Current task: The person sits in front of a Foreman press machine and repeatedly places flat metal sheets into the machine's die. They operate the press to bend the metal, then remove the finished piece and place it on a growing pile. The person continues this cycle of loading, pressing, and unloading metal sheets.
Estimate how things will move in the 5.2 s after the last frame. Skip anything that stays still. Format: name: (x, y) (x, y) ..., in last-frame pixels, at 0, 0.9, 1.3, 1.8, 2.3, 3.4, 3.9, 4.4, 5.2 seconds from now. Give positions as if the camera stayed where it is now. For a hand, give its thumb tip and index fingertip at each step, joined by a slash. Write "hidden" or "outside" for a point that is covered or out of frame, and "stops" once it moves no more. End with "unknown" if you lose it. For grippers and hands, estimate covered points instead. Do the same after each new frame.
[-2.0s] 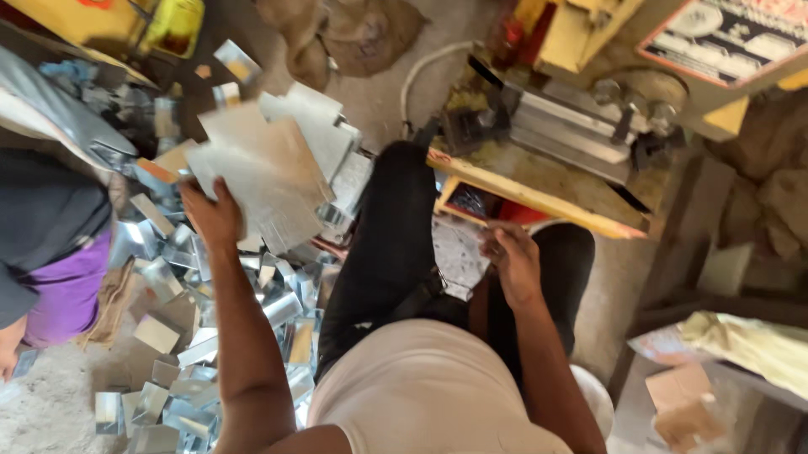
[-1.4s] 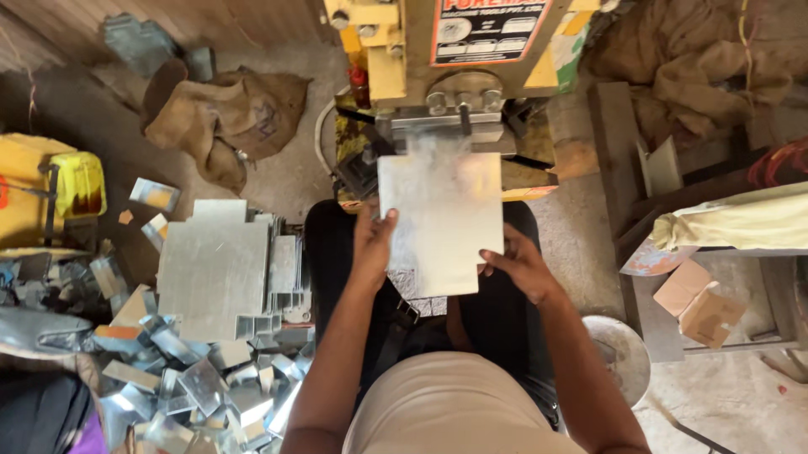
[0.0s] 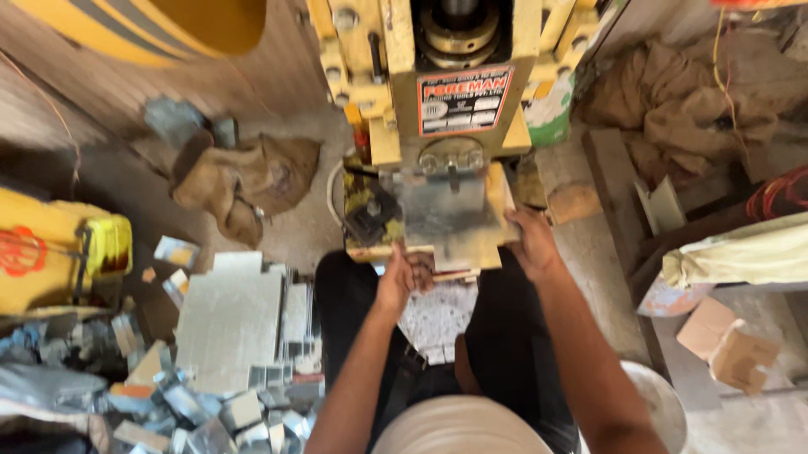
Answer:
notched galvanized metal sheet: (452, 219) (475, 222) (464, 219) (469, 211) (500, 215) (463, 207) (465, 198) stops
left hand: (391, 244)/(431, 258) (426, 252)/(434, 251) (417, 254)/(423, 250) (385, 249)/(415, 246) (424, 254)/(452, 248) (455, 281)/(460, 286) (463, 221)/(470, 239) (437, 242)/(415, 215) (426, 220)/(399, 204)
right hand: (514, 208)/(498, 204) (525, 253)/(526, 230) (516, 247)/(518, 225) (563, 225)/(529, 214) (530, 237)/(525, 217) (473, 242)/(467, 247) (532, 223)/(489, 230) (483, 233)/(518, 195) (492, 218)/(523, 189)

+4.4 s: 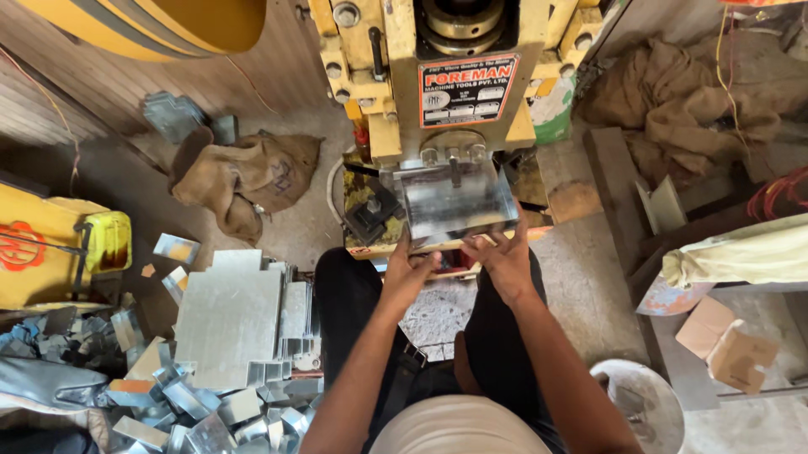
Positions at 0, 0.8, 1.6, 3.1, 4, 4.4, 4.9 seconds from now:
notched galvanized metal sheet: (457, 202) (459, 199) (357, 281) hidden hidden hidden hidden
notched galvanized metal sheet: (227, 319) (227, 319) (227, 319) (338, 297) (450, 221) (450, 223) (460, 217)
left hand: (432, 247)/(410, 220) (421, 225)/(395, 210) (416, 337)/(419, 326) (286, 314)/(283, 307) (398, 248)/(407, 242) (378, 240)/(411, 247) (383, 253)/(419, 243)
right hand: (477, 238)/(511, 201) (486, 224)/(517, 196) (417, 299)/(414, 275) (464, 315)/(450, 295) (508, 243)/(507, 225) (533, 230)/(506, 225) (511, 217)/(501, 210)

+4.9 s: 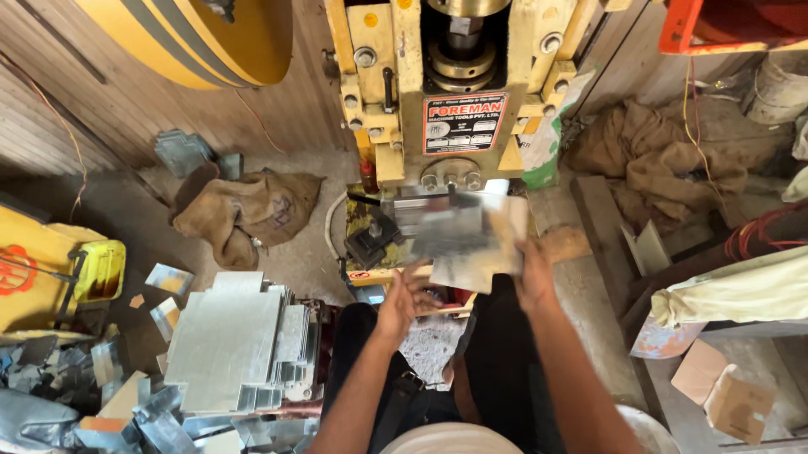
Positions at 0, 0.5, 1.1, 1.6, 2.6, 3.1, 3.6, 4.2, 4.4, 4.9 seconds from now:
notched galvanized metal sheet: (465, 237) (460, 250) (458, 239) (462, 230) (460, 232) (456, 225) (465, 223) (458, 213) (461, 212) (466, 256)
left hand: (391, 270)/(425, 261) (416, 270)/(421, 268) (406, 267)/(421, 274) (407, 258)/(439, 276) (451, 294)/(455, 296) (462, 251)/(462, 268) (434, 268)/(419, 244) (425, 243)/(406, 218) (427, 237)/(397, 217) (422, 311)/(413, 289)
right hand: (516, 240)/(505, 233) (519, 276)/(525, 259) (527, 252)/(509, 251) (520, 230)/(513, 230) (477, 267)/(468, 269) (532, 247)/(493, 252) (492, 252)/(519, 230) (484, 241)/(505, 216) (485, 237)/(519, 211) (524, 262)/(510, 252)

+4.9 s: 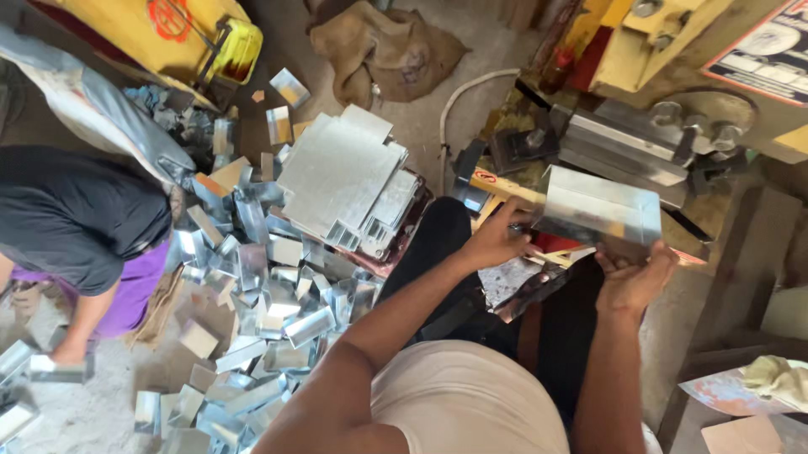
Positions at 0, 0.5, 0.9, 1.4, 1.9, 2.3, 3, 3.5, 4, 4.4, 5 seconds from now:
notched galvanized metal sheet: (601, 212) (297, 188) hidden hidden hidden hidden hidden hidden hidden hidden hidden
notched galvanized metal sheet: (336, 173) (336, 173) (324, 168) (469, 203) (604, 204) (610, 195) (607, 193) (599, 207) (603, 192) (599, 183) (613, 181)
left hand: (529, 240)/(531, 216) (451, 205)/(460, 197) (309, 143)/(271, 130) (440, 176)/(431, 179) (539, 208)/(536, 217) (545, 196)/(550, 199) (534, 161)/(554, 173) (561, 214)/(560, 184) (540, 205)/(545, 206) (523, 177)/(534, 196) (542, 184)/(557, 194)
right hand: (669, 249)/(652, 232) (457, 252)/(448, 243) (555, 254)/(543, 249) (536, 289)/(549, 249) (632, 253)/(644, 233) (648, 239)/(669, 218) (687, 209)/(663, 198) (603, 299)/(592, 293) (642, 248)/(662, 232) (663, 230)/(647, 216) (673, 216)/(664, 206)

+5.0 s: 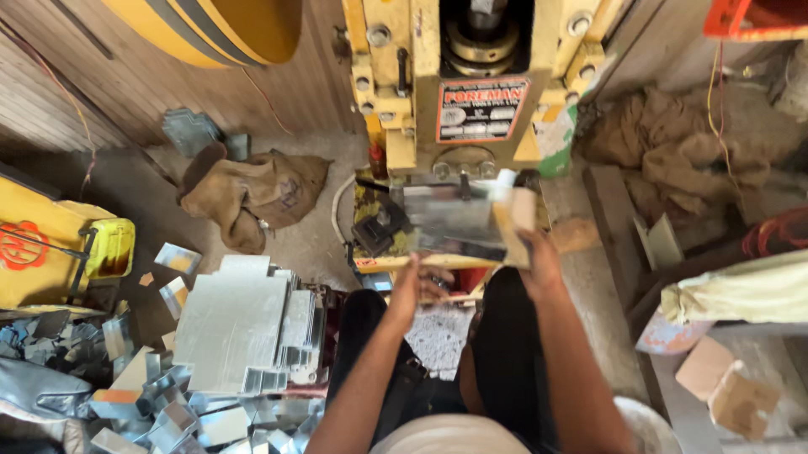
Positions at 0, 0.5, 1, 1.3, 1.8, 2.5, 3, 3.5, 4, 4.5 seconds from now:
notched galvanized metal sheet: (467, 222) (460, 226) (461, 222) (462, 205) (465, 270) (462, 205) (463, 205) (467, 218) (415, 244) (91, 402)
left hand: (410, 256)/(431, 254) (425, 260)/(422, 252) (451, 318)/(456, 315) (464, 217)/(473, 239) (400, 255)/(429, 264) (433, 237)/(410, 209) (436, 233)/(403, 217) (450, 264)/(405, 222) (397, 310)/(373, 283) (285, 279)/(258, 264)
right hand: (521, 228)/(514, 221) (472, 262)/(460, 272) (474, 263)/(468, 265) (506, 256)/(480, 264) (515, 245)/(506, 221) (486, 237)/(509, 206) (487, 232)/(509, 207) (500, 235)/(505, 218) (485, 258)/(471, 250) (389, 292)/(380, 288)

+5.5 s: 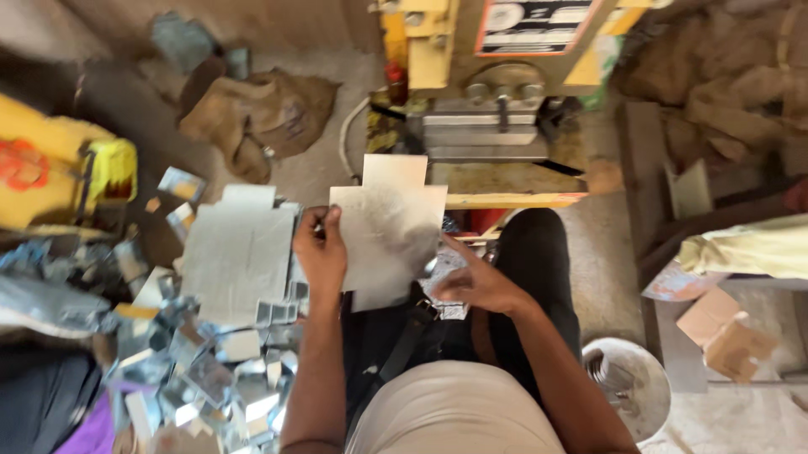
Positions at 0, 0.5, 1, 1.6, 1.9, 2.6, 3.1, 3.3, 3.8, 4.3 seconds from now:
notched galvanized metal sheet: (385, 233) (489, 195) (484, 183) (492, 163) (509, 169) (482, 193) (479, 175) (481, 176) (484, 166) (506, 171)
left hand: (337, 208)/(338, 216) (430, 179)/(436, 183) (439, 205)/(436, 196) (402, 188)/(429, 186) (425, 209)/(457, 194) (432, 216)/(434, 217) (422, 205)/(433, 203) (413, 198)/(434, 210) (406, 194)/(442, 201) (453, 206)/(459, 197)
right hand: (447, 298)/(443, 244) (545, 232)/(539, 215) (538, 213)/(542, 190) (580, 169)/(541, 171) (546, 195)/(535, 181) (532, 220)/(537, 198) (543, 187)/(535, 183) (553, 181)/(535, 184) (546, 161)/(524, 165) (508, 207)/(513, 191)

